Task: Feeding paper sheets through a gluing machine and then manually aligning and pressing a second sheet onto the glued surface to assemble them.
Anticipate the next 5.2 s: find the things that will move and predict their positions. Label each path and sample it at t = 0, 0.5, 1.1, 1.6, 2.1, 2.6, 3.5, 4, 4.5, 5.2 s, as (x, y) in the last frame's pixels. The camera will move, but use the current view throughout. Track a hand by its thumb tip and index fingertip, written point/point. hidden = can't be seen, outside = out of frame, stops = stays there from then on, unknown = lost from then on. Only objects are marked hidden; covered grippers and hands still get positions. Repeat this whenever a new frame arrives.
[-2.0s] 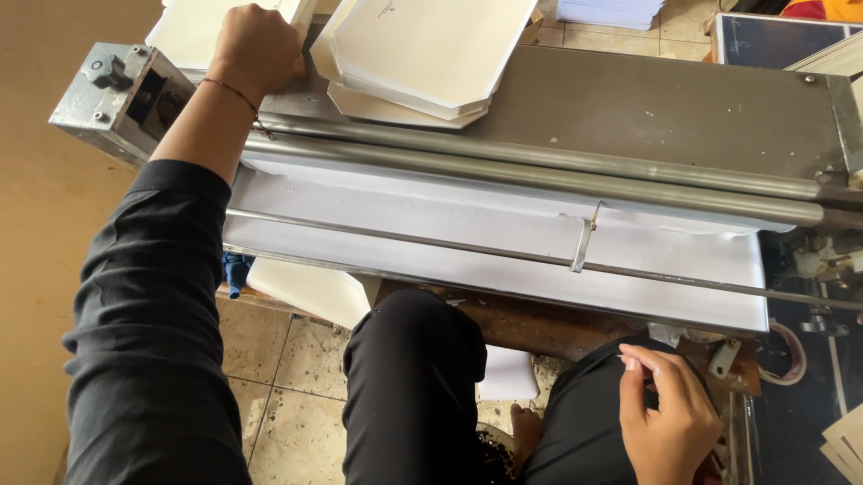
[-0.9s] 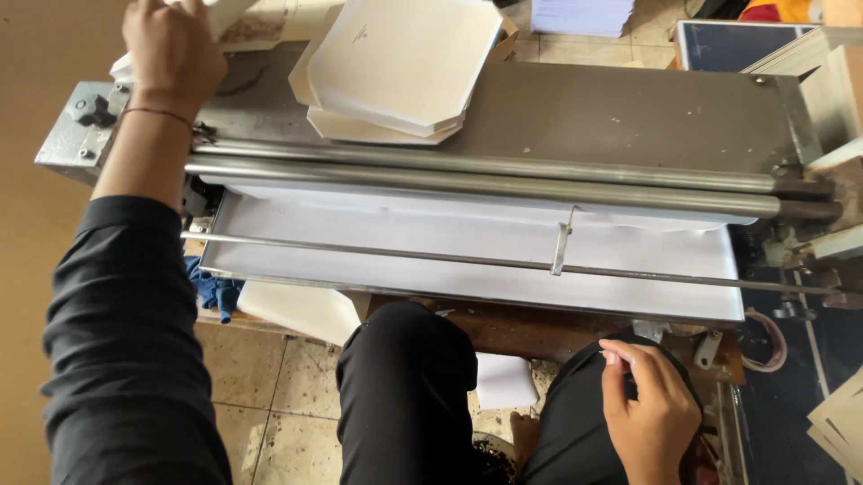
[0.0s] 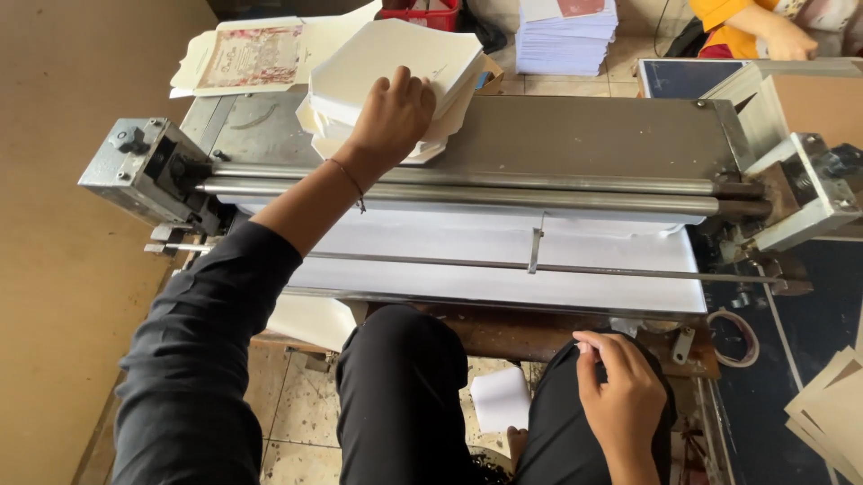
cream octagonal sheet with white back: (394, 67) (397, 70) (402, 72) (503, 47) (580, 96) (514, 83) (407, 63) (401, 70) (400, 72) hidden
left hand: (411, 103)/(423, 81) (453, 124)/(423, 94) (461, 114)/(429, 109) (491, 88)/(513, 63) (557, 105)/(562, 102) (453, 32)/(464, 51) (445, 103)/(434, 90) (447, 104)/(432, 90) (445, 103)/(431, 91) (445, 141)/(432, 133)
right hand: (592, 344)/(578, 336) (592, 344)/(578, 337) (591, 344)/(579, 335) (589, 342)/(578, 335) (590, 340)/(577, 333) (587, 339)/(575, 332) (524, 265)/(530, 254) (559, 263)/(566, 253) (754, 356)/(756, 347) (744, 408)/(766, 417)

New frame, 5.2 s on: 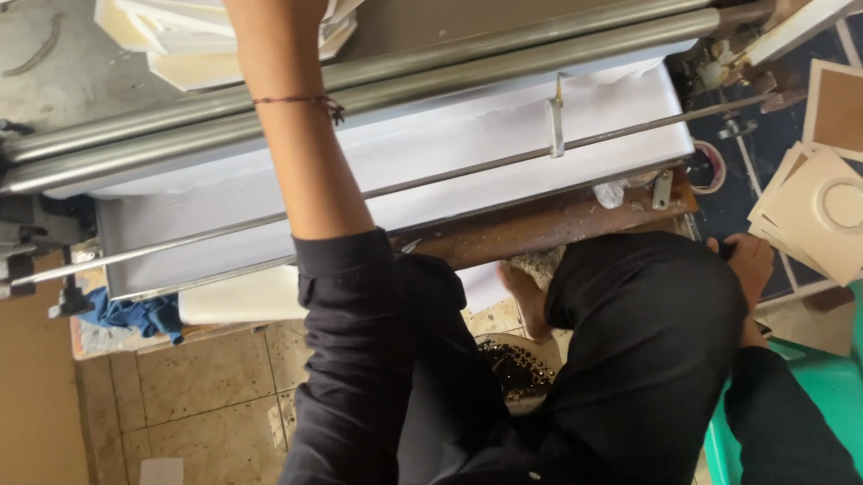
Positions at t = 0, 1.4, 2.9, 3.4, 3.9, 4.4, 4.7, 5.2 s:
cream octagonal sheet with white back: hidden outside (533, 33) (576, 141) outside outside outside outside
left hand: (340, 24)/(317, 16) outside outside outside outside outside outside outside
right hand: (711, 237)/(730, 239) (721, 243)/(734, 243) (628, 159)/(642, 123) (619, 186)/(608, 190) unknown

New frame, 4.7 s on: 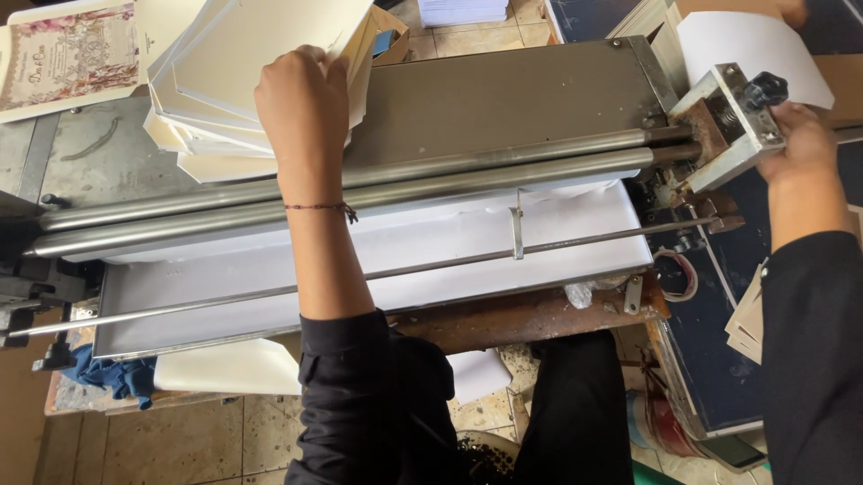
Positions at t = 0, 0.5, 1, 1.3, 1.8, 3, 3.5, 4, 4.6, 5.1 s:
cream octagonal sheet with white back: (751, 54) (753, 71) stops
cream octagonal sheet with white back: (267, 47) (451, 34) (467, 68) (467, 85) (500, 154) (676, 266) (669, 296) (642, 306) (621, 288) (579, 312)
left hand: (333, 60)/(321, 92) (477, 76)/(458, 98) (483, 111)/(464, 119) (502, 123)/(469, 131) (458, 80)/(450, 58) (342, 97)/(321, 102) (343, 102)/(323, 82) (341, 103)/(323, 77) (345, 86)/(323, 51) (357, 103)/(299, 98)
right hand: (774, 103)/(778, 100) outside (769, 301)/(756, 280) (731, 307)/(717, 287) (592, 274)/(597, 242) (752, 318)/(770, 310) (734, 345)/(750, 331) (706, 351)/(718, 339) (661, 348)/(672, 348) (645, 361)/(654, 342)

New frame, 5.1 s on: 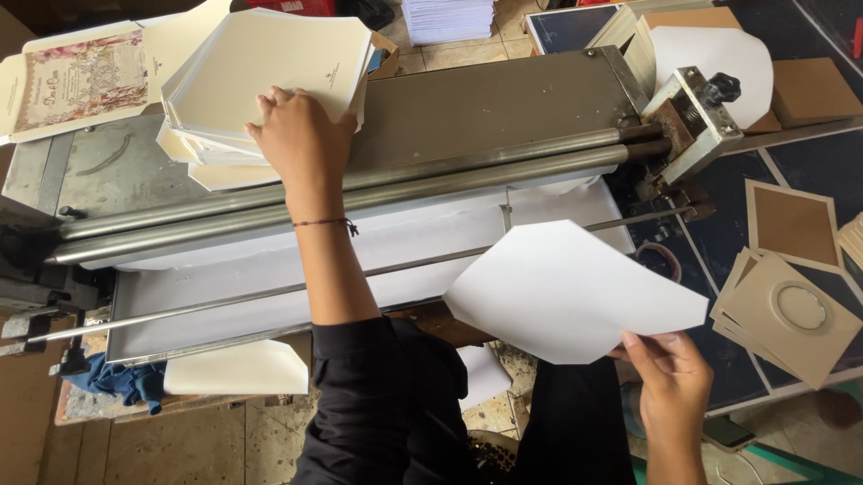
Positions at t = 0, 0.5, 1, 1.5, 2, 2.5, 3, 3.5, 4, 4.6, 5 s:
cream octagonal sheet with white back: (566, 292) (561, 301) (551, 300) (546, 298) (551, 294) stops
cream octagonal sheet with white back: (270, 75) (270, 75) (270, 75) (270, 75) (270, 75) (270, 75) (270, 75) (270, 75) (254, 73) (260, 74) (252, 72)
left hand: (355, 112)/(302, 108) (342, 105)/(302, 126) (349, 96)/(301, 130) (348, 99)/(301, 126) (349, 100)/(300, 125) (348, 99)/(301, 124) (348, 100)/(300, 124) (347, 99)/(300, 125) (302, 77)/(301, 130) (310, 78)/(306, 126) (297, 77)/(296, 127)
right hand: (630, 337)/(638, 320) (633, 346)/(640, 332) (622, 348)/(630, 341) (619, 349)/(626, 345) (622, 351)/(629, 349) (621, 351)/(630, 351) (621, 351)/(629, 354) (620, 351)/(628, 353) (622, 356)/(629, 358) stops

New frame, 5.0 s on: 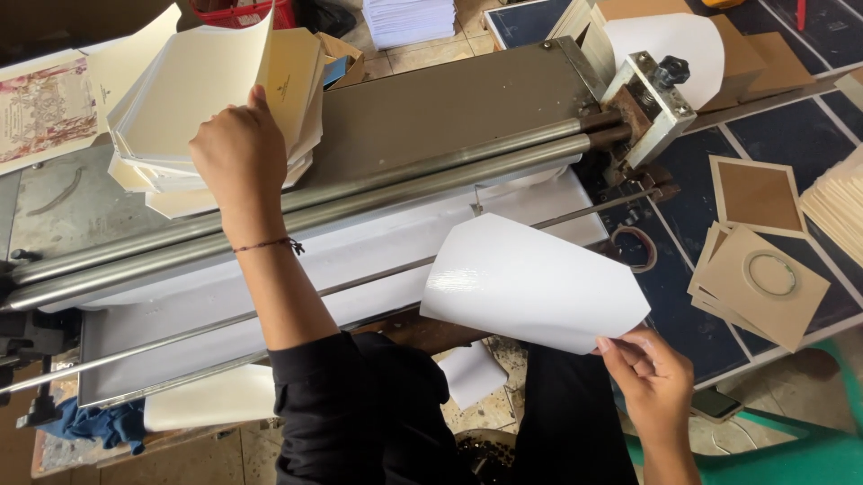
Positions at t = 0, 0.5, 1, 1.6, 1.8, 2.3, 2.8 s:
cream octagonal sheet with white back: (530, 283) (533, 285) (531, 285) (536, 286) (585, 266) (637, 260) (401, 36)
cream octagonal sheet with white back: (202, 90) (205, 91) (205, 90) (230, 83) stops
left hand: (253, 91)/(257, 143) (255, 90)/(260, 143) (262, 93)/(267, 142) (306, 99)/(249, 103) (431, 116)/(400, 56) (594, 245)/(618, 245) (370, 90)/(368, 65)
right hand: (602, 345)/(607, 343) (601, 346)/(606, 343) (599, 346)/(605, 344) (605, 345)/(611, 342) (653, 331)/(664, 320) (732, 290)/(744, 281) (686, 179)/(683, 155)

